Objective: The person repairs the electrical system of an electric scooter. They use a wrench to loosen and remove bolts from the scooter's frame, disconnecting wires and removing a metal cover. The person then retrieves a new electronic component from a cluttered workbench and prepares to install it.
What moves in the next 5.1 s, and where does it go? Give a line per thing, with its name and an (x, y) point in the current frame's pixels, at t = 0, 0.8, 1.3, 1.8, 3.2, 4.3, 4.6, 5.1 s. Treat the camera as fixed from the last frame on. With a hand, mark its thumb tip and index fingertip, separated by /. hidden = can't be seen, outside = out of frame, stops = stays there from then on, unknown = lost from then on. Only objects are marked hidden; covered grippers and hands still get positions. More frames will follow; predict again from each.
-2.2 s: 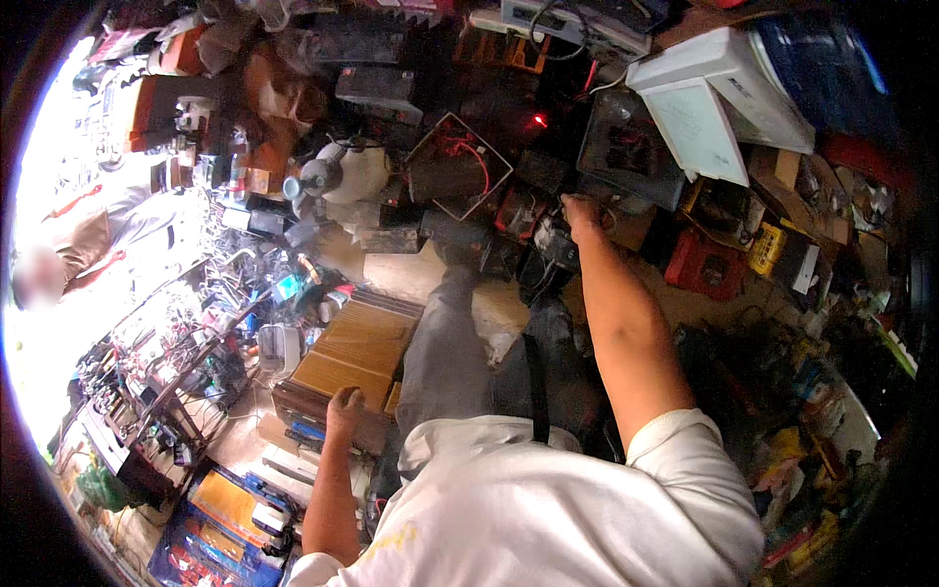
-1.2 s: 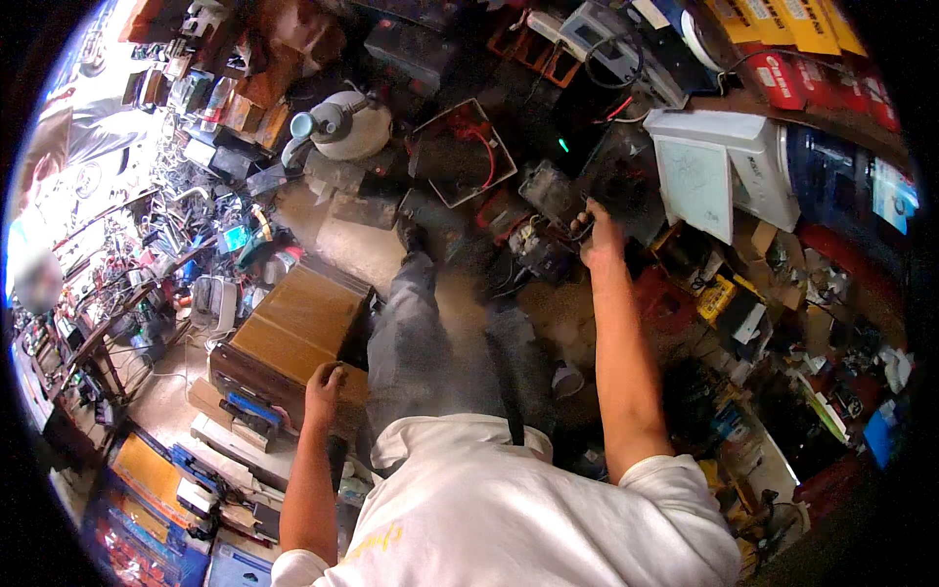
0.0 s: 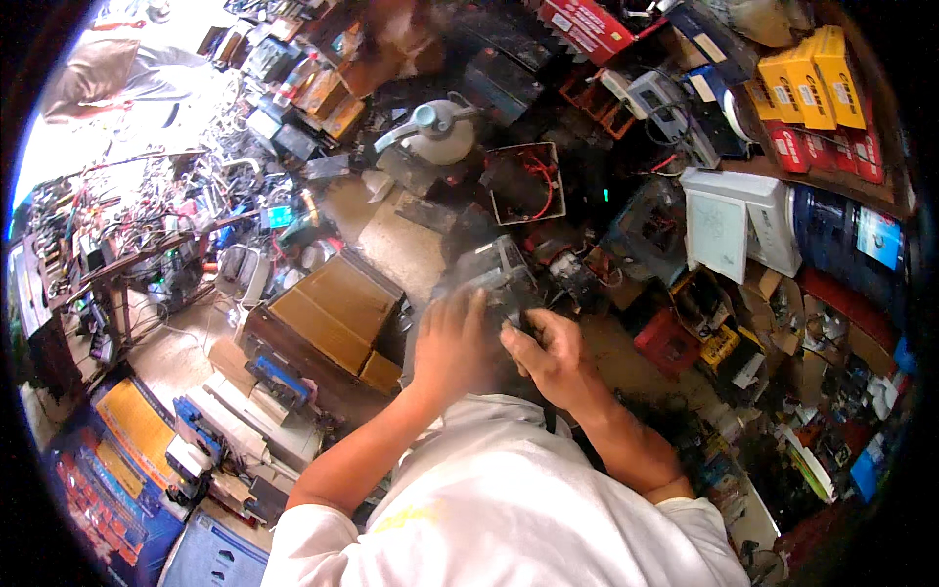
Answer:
dark grey battery pack with handle: (490, 279) (406, 186) (399, 195) (405, 194) (390, 215) (389, 213) (373, 211) (383, 211)
black charger cable with plug: hidden hidden hidden (598, 150) (455, 230) (446, 218) (425, 206) (423, 193)
left hand: (485, 344)/(475, 291) (380, 235)/(368, 219) (403, 235)/(378, 195) (408, 233)/(379, 194) (429, 271)/(408, 249) (433, 252)/(421, 220) (422, 245)/(410, 218) (428, 229)/(415, 199)
right hand: (504, 330)/(509, 335) (380, 203)/(392, 199) (577, 183)/(604, 171) (579, 156)/(603, 153) (461, 233)/(467, 222) (447, 221)/(453, 206) (429, 211)/(435, 197) (423, 195)/(428, 183)

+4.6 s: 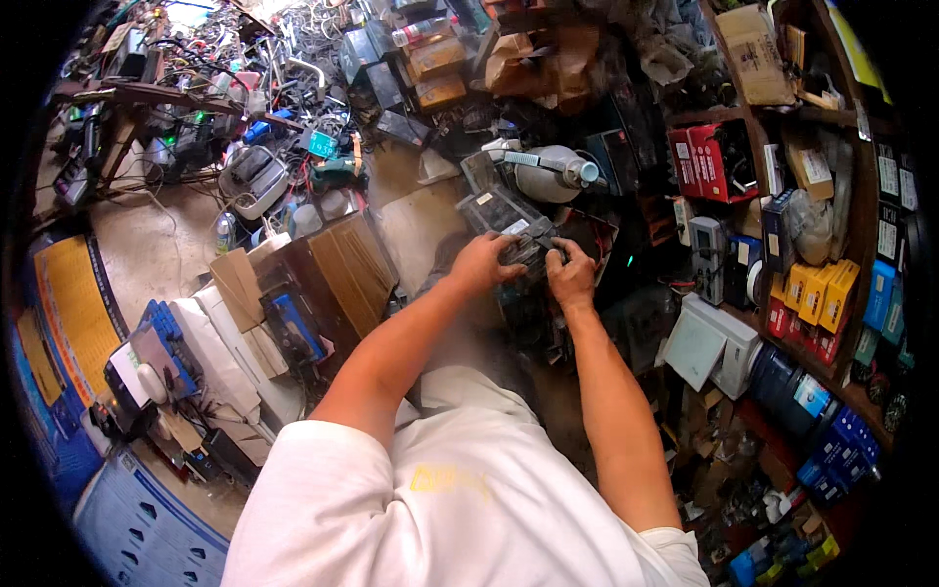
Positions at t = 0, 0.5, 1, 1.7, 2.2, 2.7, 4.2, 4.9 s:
left hand: (525, 273)/(519, 243) (529, 260)/(523, 227) (528, 257)/(522, 225) (526, 261)/(526, 230) (496, 249)/(484, 236) (490, 271)/(501, 271) (506, 252)/(493, 249) (495, 253)/(484, 239)
right hand: (557, 254)/(560, 244) (559, 239)/(561, 230) (557, 234)/(559, 225) (555, 233)/(559, 226) (549, 221)/(555, 218) (563, 214)/(557, 221) (570, 239)/(563, 245) (570, 240)/(563, 246)

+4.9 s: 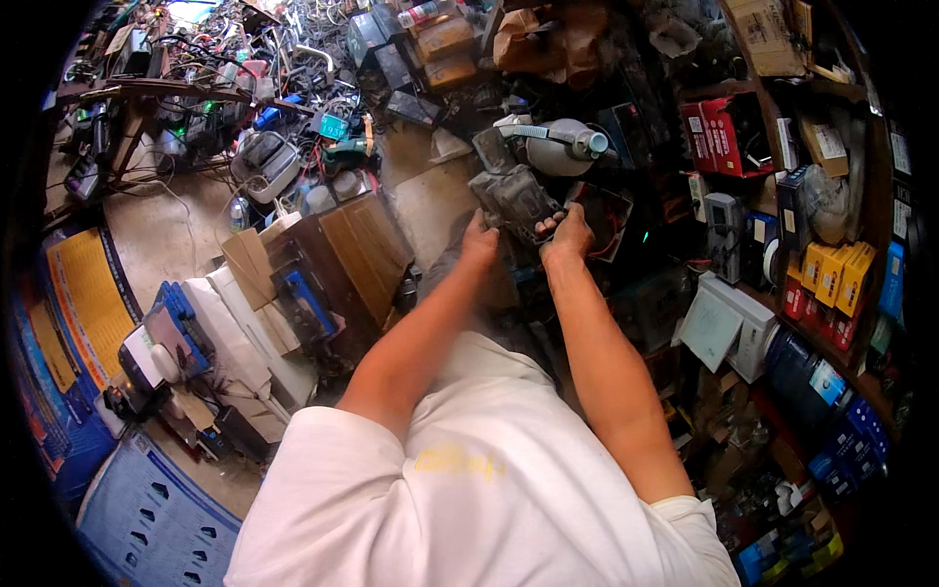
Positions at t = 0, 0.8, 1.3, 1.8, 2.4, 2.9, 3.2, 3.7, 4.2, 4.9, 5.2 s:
left hand: (500, 221)/(488, 208) (504, 222)/(504, 228) (498, 218)/(503, 220) (543, 255)/(546, 210) (529, 201)/(529, 195) (507, 174)/(500, 166) (500, 200)/(488, 185) (362, 210)/(357, 206) (340, 151)/(336, 151) (324, 159)/(321, 159) (330, 162)/(324, 160)
right hand: (575, 204)/(569, 210) (575, 206)/(568, 209) (576, 209)/(567, 211) (588, 236)/(575, 235) (499, 434)/(496, 433) (526, 380)/(521, 379) (549, 354)/(545, 354) (579, 326)/(575, 331) (571, 326)/(565, 332) (580, 313)/(573, 317) (572, 322)/(565, 324)

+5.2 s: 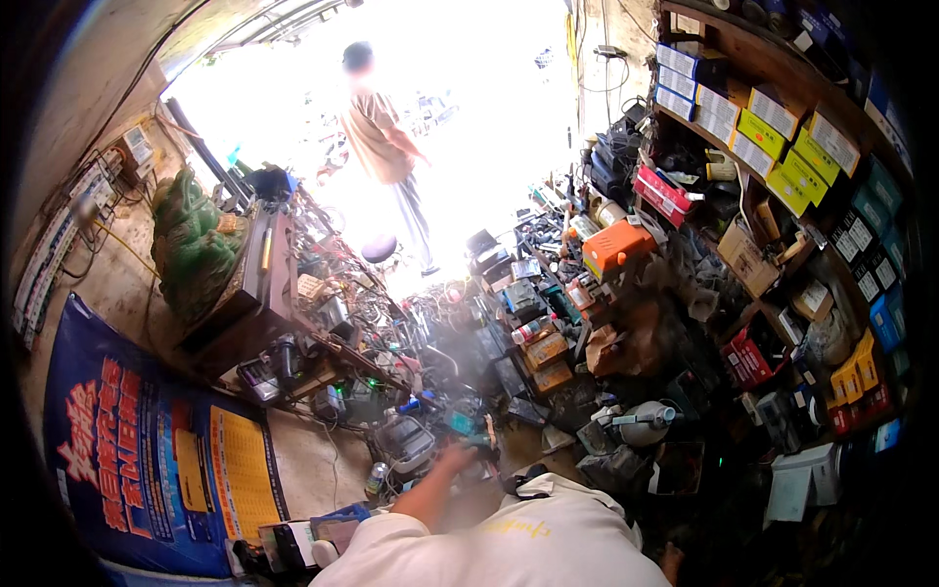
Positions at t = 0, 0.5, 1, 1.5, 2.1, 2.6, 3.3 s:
left hand: (475, 449)/(467, 447) (481, 442)/(480, 445) (496, 434)/(496, 432) (513, 477)/(511, 478) (531, 478)/(525, 479) (513, 473)/(509, 473) (494, 472)/(489, 467)
right hand: (671, 541)/(665, 545) (651, 566)/(650, 570) outside (640, 580)/(637, 583) (642, 582)/(637, 585) (633, 581)/(629, 584) (652, 563)/(647, 566)

